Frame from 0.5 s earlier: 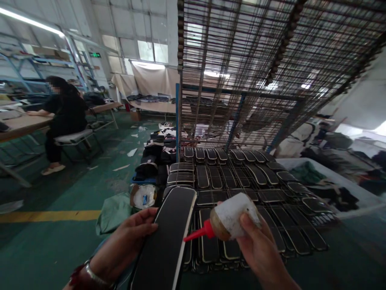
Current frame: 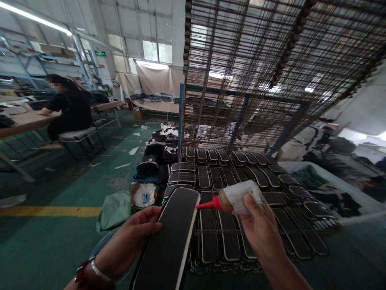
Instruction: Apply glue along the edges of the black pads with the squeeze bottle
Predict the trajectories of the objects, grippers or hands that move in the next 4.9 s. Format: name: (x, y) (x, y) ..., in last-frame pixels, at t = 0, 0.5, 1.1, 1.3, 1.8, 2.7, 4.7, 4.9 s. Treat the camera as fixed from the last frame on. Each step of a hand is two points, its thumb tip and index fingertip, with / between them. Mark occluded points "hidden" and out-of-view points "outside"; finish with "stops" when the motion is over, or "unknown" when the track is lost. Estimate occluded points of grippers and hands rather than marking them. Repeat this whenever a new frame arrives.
black pad with pale edging: (169, 240) (165, 240) (160, 232) (161, 228) (166, 216) (157, 206) hidden hidden
glue squeeze bottle with red nozzle: (236, 199) (229, 221) (226, 237) (228, 233) (232, 224) (217, 221) (259, 186) (257, 188)
left hand: (165, 227)/(168, 213) (163, 223)/(164, 210) (155, 217)/(155, 208) (150, 217)/(149, 210) (154, 220)/(149, 215) (150, 215)/(147, 206) unknown
right hand: (247, 195)/(246, 189) (242, 216)/(238, 202) (241, 238)/(234, 212) (244, 232)/(238, 210) (246, 227)/(244, 209) (233, 214)/(226, 206) (272, 182)/(265, 171) (269, 186)/(263, 175)

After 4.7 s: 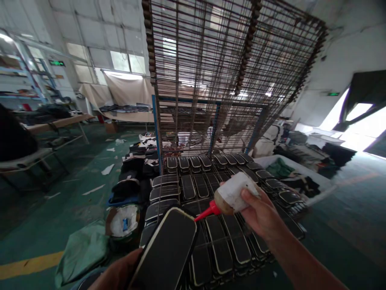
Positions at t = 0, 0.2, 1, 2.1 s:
black pad with pale edging: hidden hidden (162, 256) (149, 266)
glue squeeze bottle with red nozzle: (233, 195) (232, 197) (228, 214) (212, 252)
right hand: (243, 189)/(237, 178) (240, 194)/(236, 182) (238, 208)/(233, 198) (225, 255)/(217, 224)

